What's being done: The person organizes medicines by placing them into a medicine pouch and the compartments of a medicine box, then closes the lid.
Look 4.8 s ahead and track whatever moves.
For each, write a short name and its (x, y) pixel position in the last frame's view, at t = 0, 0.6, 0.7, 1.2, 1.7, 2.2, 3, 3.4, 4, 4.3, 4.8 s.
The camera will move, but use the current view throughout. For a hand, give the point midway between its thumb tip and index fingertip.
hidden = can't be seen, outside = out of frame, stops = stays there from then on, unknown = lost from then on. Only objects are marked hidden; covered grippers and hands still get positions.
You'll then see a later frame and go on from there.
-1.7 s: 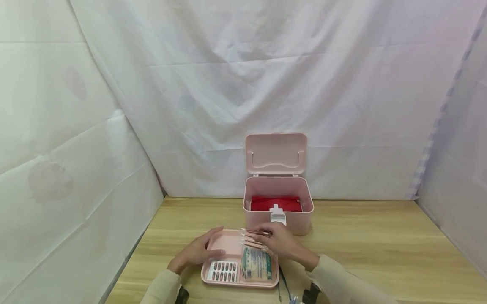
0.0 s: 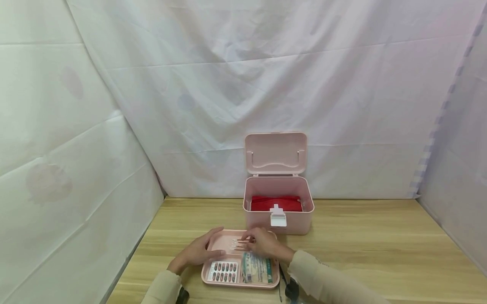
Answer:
blue tweezers: (283, 281) (283, 281) (283, 281) (283, 281) (283, 281) (283, 281) (283, 281) (285, 282) (292, 266) stops
right hand: (242, 245) (240, 240) (240, 242) (244, 242) (248, 241) (266, 251) (282, 269) (281, 271) (290, 261) (290, 264) (290, 268)

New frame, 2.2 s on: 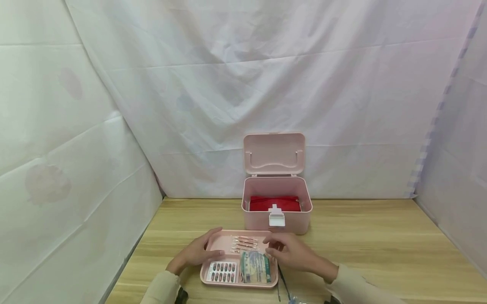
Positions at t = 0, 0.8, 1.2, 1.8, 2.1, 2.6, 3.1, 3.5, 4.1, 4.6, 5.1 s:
blue tweezers: (282, 282) (282, 282) (283, 281) (290, 265) (290, 265) (289, 262) (290, 260) (291, 258) (290, 253) (271, 250) (249, 245)
right hand: (265, 250) (281, 268) (279, 270) (288, 260) (288, 264) (288, 267) (288, 267) (288, 261) (285, 252) (268, 251) (245, 246)

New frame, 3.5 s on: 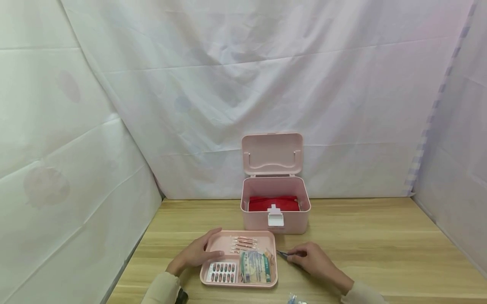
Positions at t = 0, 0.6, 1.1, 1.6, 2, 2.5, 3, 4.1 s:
blue tweezers: (290, 258) (289, 252) (270, 250) (248, 245) (239, 241) (238, 238) (238, 242) (239, 247)
right hand: (287, 260) (284, 251) (267, 250) (244, 246) (235, 242) (234, 239) (234, 242) (237, 249)

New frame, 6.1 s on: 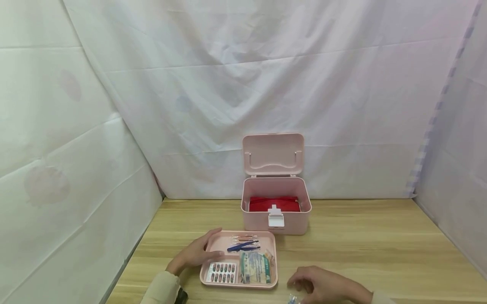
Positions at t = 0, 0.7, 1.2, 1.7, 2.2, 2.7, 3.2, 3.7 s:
tape roll in clear wrapper: (295, 301) (296, 301) (295, 299) (296, 297) (295, 290) (280, 266) (256, 242) (240, 235)
right hand: (294, 295) (294, 302) (297, 300) (295, 299) (292, 292) (275, 267) (253, 244) (234, 234)

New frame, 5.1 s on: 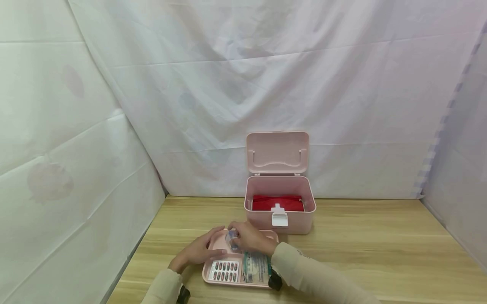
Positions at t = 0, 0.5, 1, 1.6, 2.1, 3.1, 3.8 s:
packet of cotton swabs: hidden hidden (248, 238) (248, 238) (248, 238) (249, 233) (245, 228)
tape roll in clear wrapper: (233, 240) (226, 245) (225, 245) (225, 245) (225, 245) (221, 242) (216, 234)
pink compartment tray: (242, 258) (242, 258) (242, 258) (242, 258) (243, 258) (242, 253) (236, 248)
left hand: (224, 240) (224, 240) (224, 240) (218, 242) (215, 253) (212, 248) (201, 238)
right hand: (228, 238) (232, 237) (252, 250) (275, 257) (273, 257) (272, 247) (269, 245)

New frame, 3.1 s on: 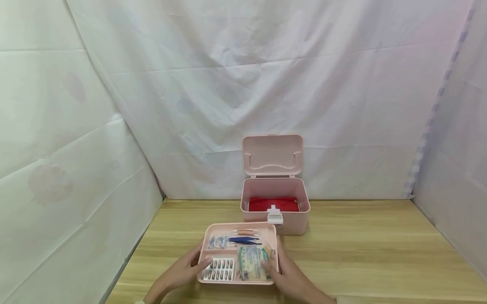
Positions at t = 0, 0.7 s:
tape roll in clear wrapper: (218, 242) (213, 234)
left hand: (209, 248) (199, 239)

